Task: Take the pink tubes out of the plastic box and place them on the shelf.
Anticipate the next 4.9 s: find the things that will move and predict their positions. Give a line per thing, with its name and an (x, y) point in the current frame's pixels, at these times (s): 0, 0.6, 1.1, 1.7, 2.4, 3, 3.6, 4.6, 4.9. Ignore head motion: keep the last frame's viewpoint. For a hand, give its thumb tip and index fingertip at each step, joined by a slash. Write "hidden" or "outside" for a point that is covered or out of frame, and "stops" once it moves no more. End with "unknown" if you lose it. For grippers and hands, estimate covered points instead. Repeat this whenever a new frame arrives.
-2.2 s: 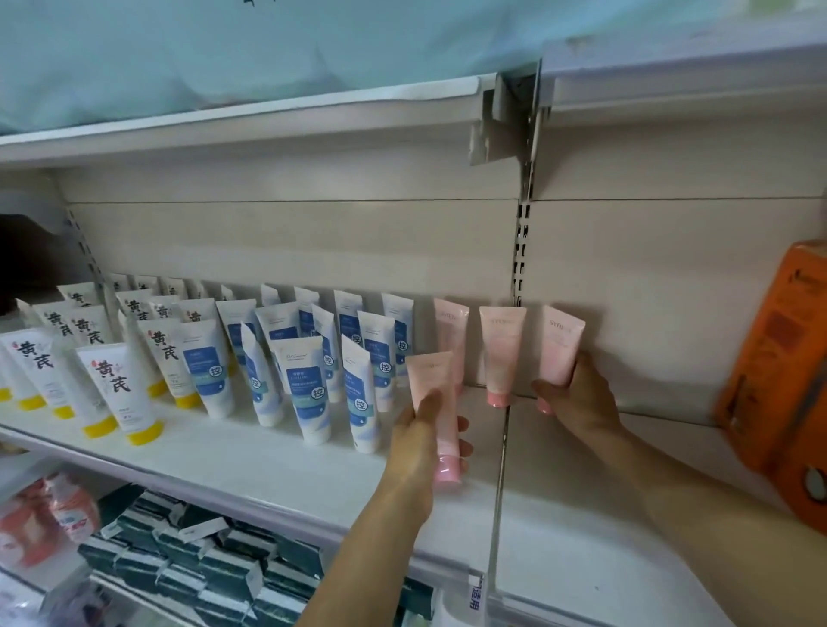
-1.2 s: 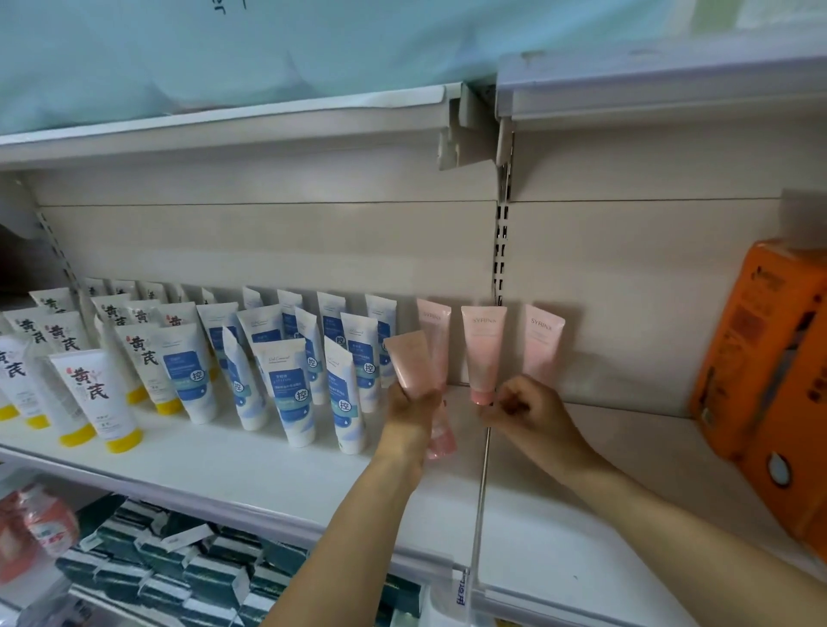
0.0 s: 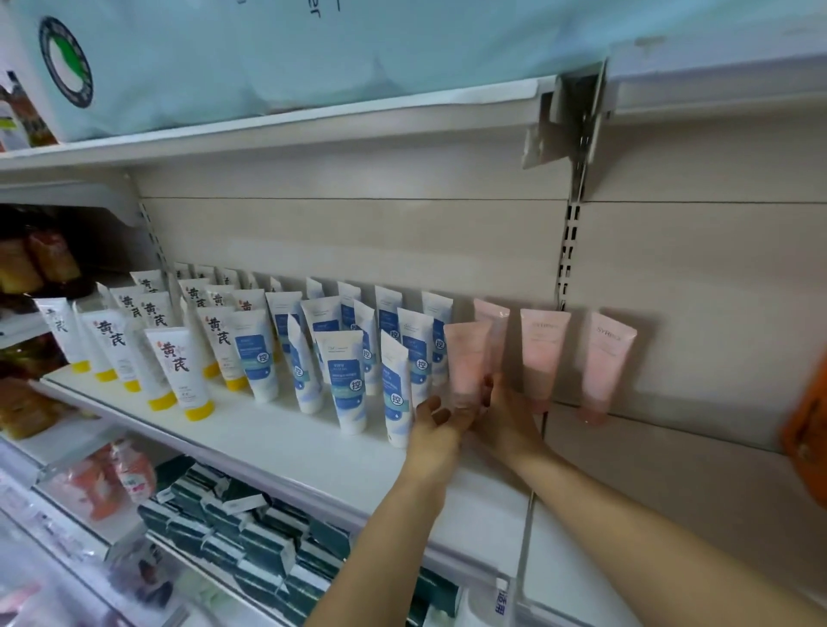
left hand: (477, 408)/(443, 395) (430, 463)/(419, 445) (165, 603)/(172, 578) outside outside outside outside outside outside
right hand: (457, 407)/(480, 391) (460, 446)/(465, 437) (220, 551)/(212, 551) outside outside outside outside outside outside

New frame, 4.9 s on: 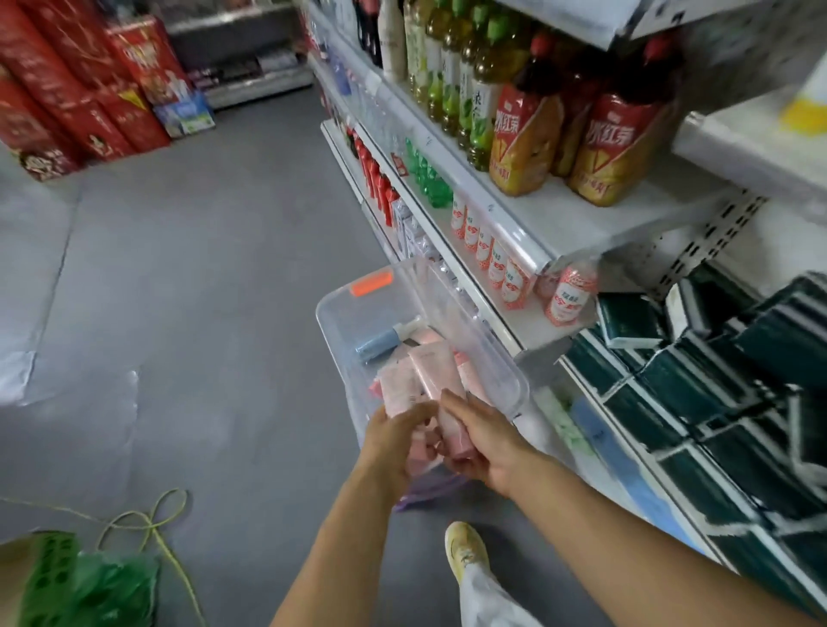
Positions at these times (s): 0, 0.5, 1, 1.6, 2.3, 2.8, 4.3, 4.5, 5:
pink tube: (443, 392) outside hidden hidden hidden hidden hidden hidden hidden
pink tube: (404, 402) outside hidden hidden hidden hidden hidden hidden hidden
left hand: (437, 413)/(431, 406) outside unknown
right hand: (438, 392)/(433, 403) outside unknown

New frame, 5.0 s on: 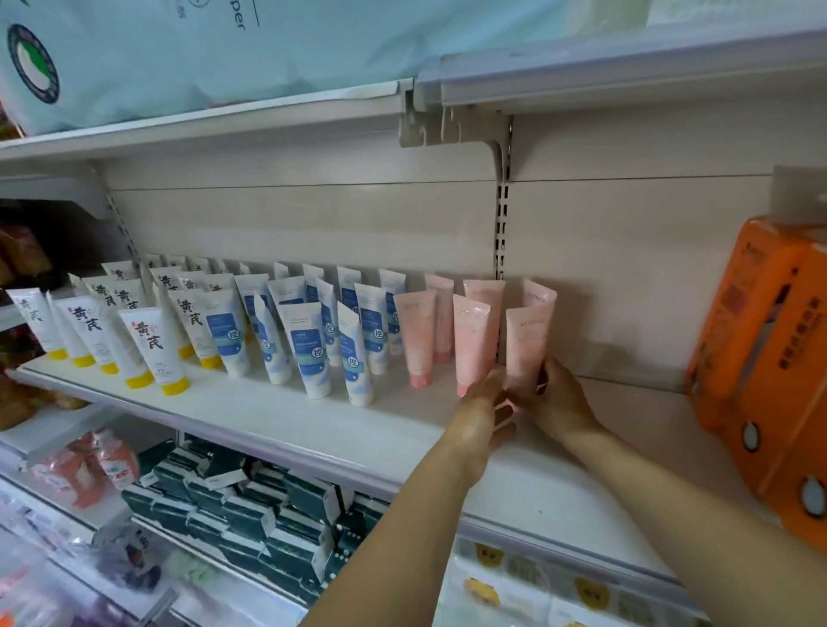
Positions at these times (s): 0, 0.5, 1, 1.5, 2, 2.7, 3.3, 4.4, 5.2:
left hand: (502, 369)/(511, 373) (475, 392)/(482, 389) (324, 428)/(340, 423) outside/(2, 536) outside outside outside outside outside
right hand: (503, 391)/(521, 372) (518, 397)/(540, 379) (373, 407)/(367, 404) (72, 505)/(63, 509) outside outside (55, 603)/(59, 590) outside outside

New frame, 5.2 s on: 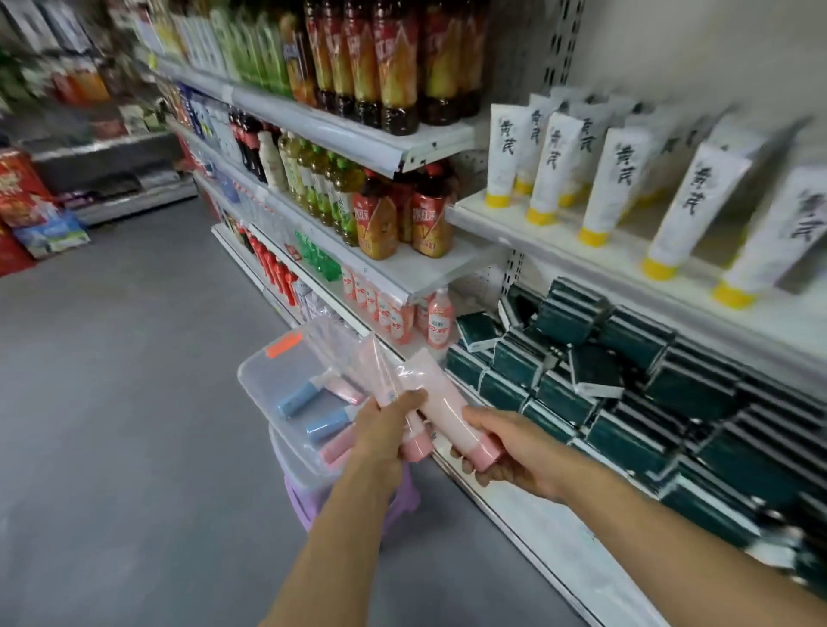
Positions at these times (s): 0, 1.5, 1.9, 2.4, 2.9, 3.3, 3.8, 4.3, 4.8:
pink tube: (447, 406) outside outside outside outside stops
pink tube: (393, 398) outside outside outside outside outside outside outside outside
left hand: (426, 401)/(418, 392) outside outside outside outside outside outside outside outside
right hand: (461, 413)/(448, 425) outside outside outside outside outside outside outside outside

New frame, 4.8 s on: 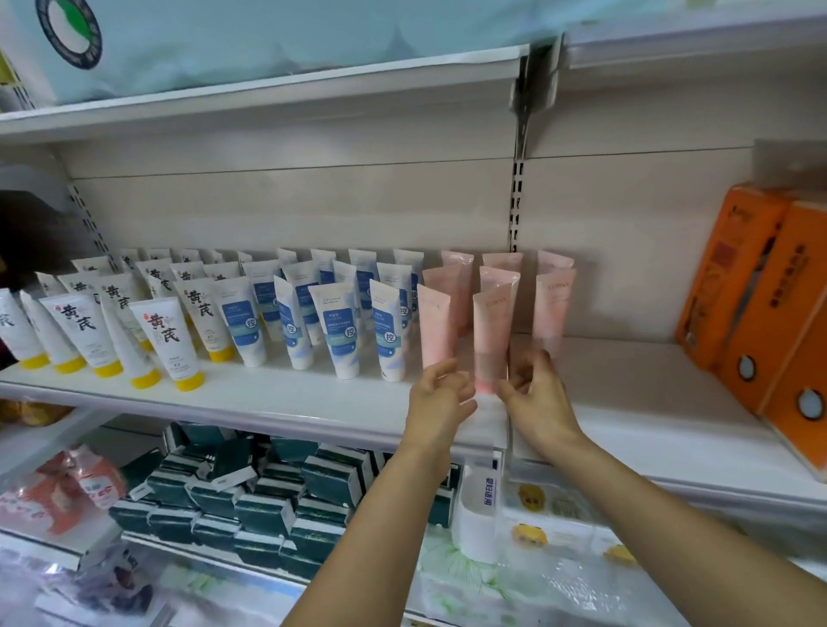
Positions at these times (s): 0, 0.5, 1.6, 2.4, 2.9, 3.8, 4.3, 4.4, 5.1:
left hand: (464, 376)/(461, 362) (341, 424)/(349, 415) outside outside outside outside outside outside outside
right hand: (496, 381)/(511, 370) (367, 420)/(368, 421) outside outside outside outside outside outside outside

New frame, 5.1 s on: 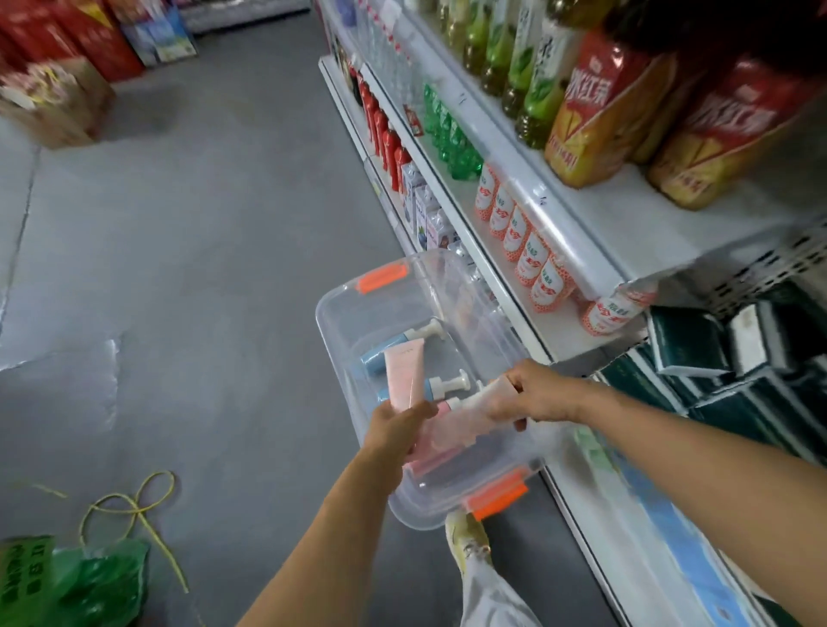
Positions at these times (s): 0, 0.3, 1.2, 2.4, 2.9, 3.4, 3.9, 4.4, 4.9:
pink tube: (473, 415) (535, 461) hidden hidden hidden hidden hidden hidden hidden
pink tube: (406, 388) (448, 448) hidden hidden hidden hidden hidden hidden hidden
left hand: (445, 408)/(429, 406) (496, 496)/(478, 465) unknown
right hand: (488, 416)/(495, 412) (558, 426)/(568, 434) unknown

